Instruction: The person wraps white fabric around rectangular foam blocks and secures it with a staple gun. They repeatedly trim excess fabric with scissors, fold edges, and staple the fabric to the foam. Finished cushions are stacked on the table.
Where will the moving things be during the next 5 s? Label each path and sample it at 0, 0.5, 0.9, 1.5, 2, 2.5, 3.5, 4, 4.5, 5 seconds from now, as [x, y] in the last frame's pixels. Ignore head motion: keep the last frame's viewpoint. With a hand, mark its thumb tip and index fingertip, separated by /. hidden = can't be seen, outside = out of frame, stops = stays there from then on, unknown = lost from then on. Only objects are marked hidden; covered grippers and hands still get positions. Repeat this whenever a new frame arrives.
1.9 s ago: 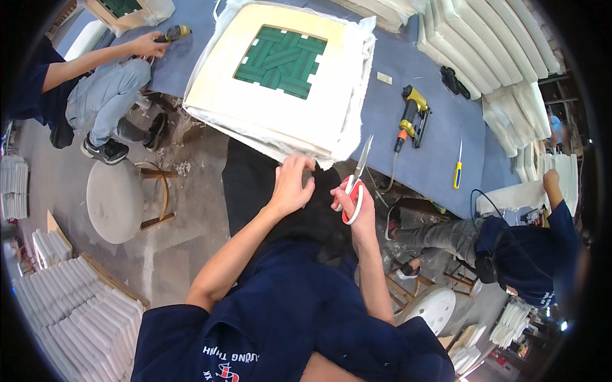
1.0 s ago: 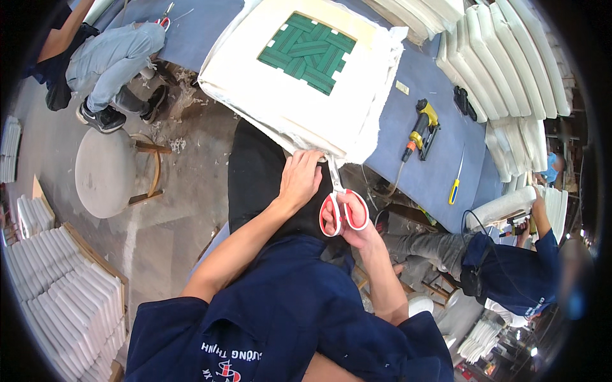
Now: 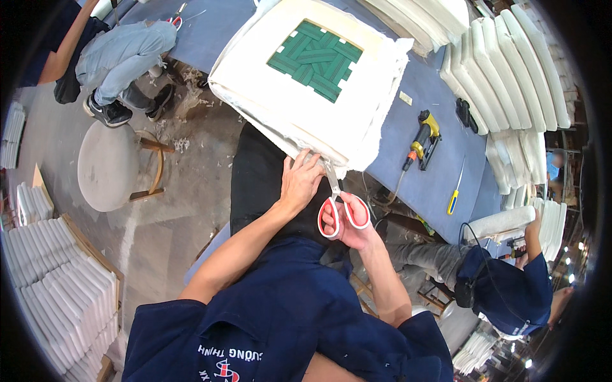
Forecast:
white seat cushion with wooden frame and green webbing: [311, 76] [313, 77] [311, 77] [311, 75] [311, 72] [311, 70] [277, 122] [300, 77] [340, 78] [338, 79]
red and white scissors: [339, 199] [338, 198] [336, 190] [336, 191] [331, 192] [332, 204] [312, 238] [344, 190] [370, 215] [324, 213]
left hand: [320, 176]/[321, 173] [322, 177]/[322, 173] [319, 177]/[321, 173] [318, 175]/[321, 172] [320, 162]/[314, 157] [304, 162]/[303, 159] [169, 167]/[179, 144] [194, 101]/[183, 25] [328, 179]/[338, 159] [276, 161]/[287, 153]
right hand: [343, 191]/[329, 211] [344, 190]/[328, 210] [342, 179]/[328, 201] [337, 179]/[331, 201] [329, 186]/[325, 203] [328, 203]/[324, 221] [300, 232]/[305, 220] [337, 173]/[342, 170] [361, 212]/[351, 219] [315, 211]/[314, 228]

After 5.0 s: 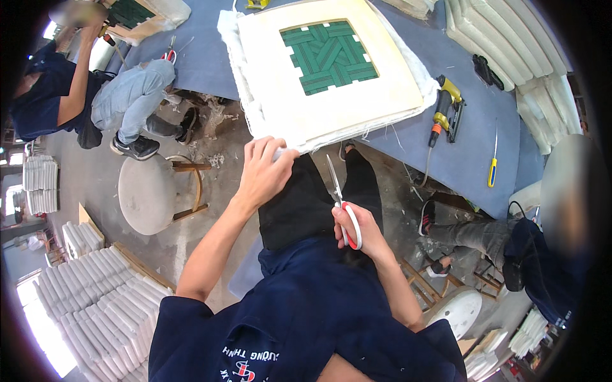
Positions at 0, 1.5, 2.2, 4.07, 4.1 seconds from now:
red and white scissors: [343, 208] [346, 204] [319, 187] [305, 187] [305, 188]
left hand: [288, 164]/[295, 154] [290, 159]/[287, 153] [278, 174]/[284, 175] [277, 174]/[285, 167] [276, 173]/[285, 167]
right hand: [333, 208]/[336, 225] [340, 199]/[336, 218] [326, 169]/[309, 196] [310, 171]/[295, 191] [310, 172]/[294, 191]

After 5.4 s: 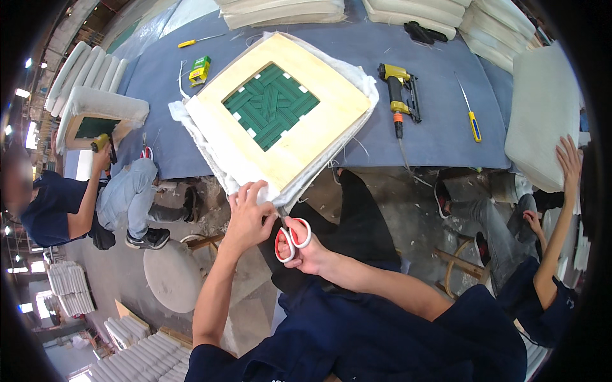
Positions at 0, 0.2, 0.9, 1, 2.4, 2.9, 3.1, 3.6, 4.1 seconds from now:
white seat cushion with wooden frame and green webbing: [273, 113] [273, 113] [273, 116] [273, 112] [286, 147] [285, 160] [285, 158] [288, 164] [278, 144]
red and white scissors: [289, 233] [289, 238] [288, 236] [288, 233] [431, 129] stops
left hand: [271, 215]/[274, 214] [284, 212]/[287, 207] [274, 207]/[278, 204] [275, 208]/[277, 203] [282, 224]/[259, 219] [224, 183]/[199, 163] [213, 136]/[200, 123] [217, 140]/[222, 157] [194, 146]/[193, 137]
right hand: [288, 215]/[284, 238] [286, 217]/[282, 240] [285, 216]/[283, 243] [287, 213]/[281, 240] [402, 167]/[403, 161] [370, 141]/[392, 121] [383, 156]/[406, 137] [388, 178]/[383, 174] [401, 134]/[377, 122]

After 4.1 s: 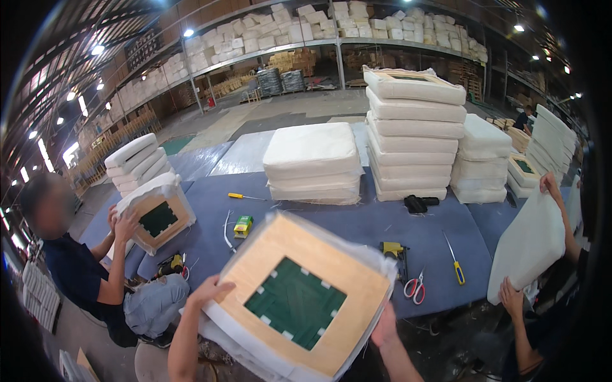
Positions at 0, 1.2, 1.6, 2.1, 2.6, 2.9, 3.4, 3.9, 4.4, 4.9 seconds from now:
white seat cushion with wooden frame and green webbing: [296, 302] [267, 255] [264, 240] [288, 266] [287, 269] [288, 266] [260, 265] [315, 244] [360, 232] [355, 235]
left hand: [234, 286]/[232, 279] [265, 242]/[252, 193] [242, 217]/[241, 185] [278, 274]/[279, 217] [284, 241]/[301, 242] [275, 237]/[297, 240] [295, 260]/[305, 221] [294, 278]/[315, 210] [317, 252]/[355, 213] [310, 208]/[308, 201]
right hand: [385, 297]/[370, 290] [271, 224]/[263, 216] [278, 240]/[275, 233] [307, 243]/[300, 258] [311, 272]/[303, 275] [311, 272]/[301, 275] [313, 255]/[303, 260] [311, 252]/[304, 271] [346, 237]/[333, 246] [310, 230]/[292, 249]

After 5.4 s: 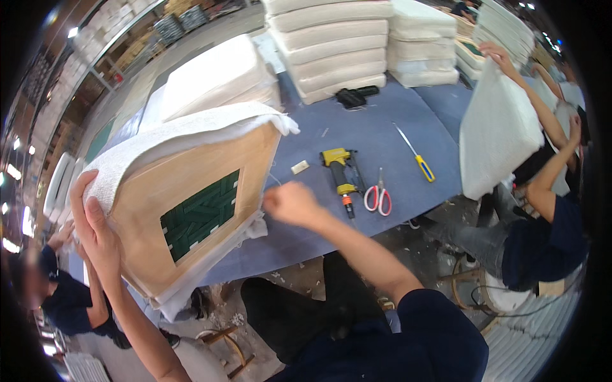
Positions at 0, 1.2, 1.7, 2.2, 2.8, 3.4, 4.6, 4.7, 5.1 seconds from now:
white seat cushion with wooden frame and green webbing: [186, 205] [154, 301] [153, 300] [143, 251] [146, 259] [148, 253] [161, 264] [168, 247] [144, 244]
yellow and black staple gun: [342, 176] [342, 176] [342, 176] [342, 176] [341, 161] [214, 261] [315, 206] stops
small beige rectangular block: [300, 167] [125, 313] [124, 312] [300, 180] [303, 189] [303, 189] hidden hidden hidden
left hand: [90, 197]/[92, 177] [199, 296]/[110, 262] [205, 294]/[102, 260] [140, 250]/[117, 232] [127, 232]/[103, 212] [133, 231]/[107, 204] [164, 259]/[127, 229] [165, 250]/[127, 218] [152, 258]/[105, 219]
right hand: [268, 204]/[269, 202] [133, 268]/[171, 273] [132, 274]/[169, 269] [303, 168]/[307, 173] [336, 175]/[341, 148] [209, 273]/[199, 252] [256, 199]/[255, 166] [239, 191]/[232, 159] [154, 207]/[119, 183]

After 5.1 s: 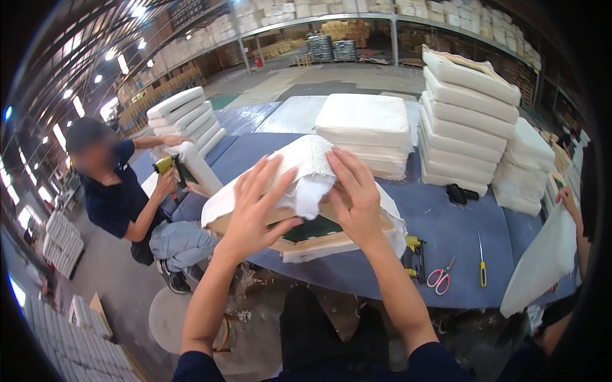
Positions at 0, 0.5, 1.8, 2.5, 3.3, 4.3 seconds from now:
white seat cushion with wooden frame and green webbing: [306, 205] [283, 208] [276, 211] [308, 246] [327, 260] [304, 239]
left hand: [291, 219]/[292, 168] [281, 205]/[293, 171] [282, 200]/[270, 169] [323, 275]/[342, 208] [357, 238]/[359, 240] [303, 258]/[303, 215]
right hand: [332, 188]/[329, 156] [297, 195]/[293, 184] [290, 170]/[290, 164] [348, 232]/[348, 262] [385, 261]/[358, 269] [331, 253]/[301, 254]

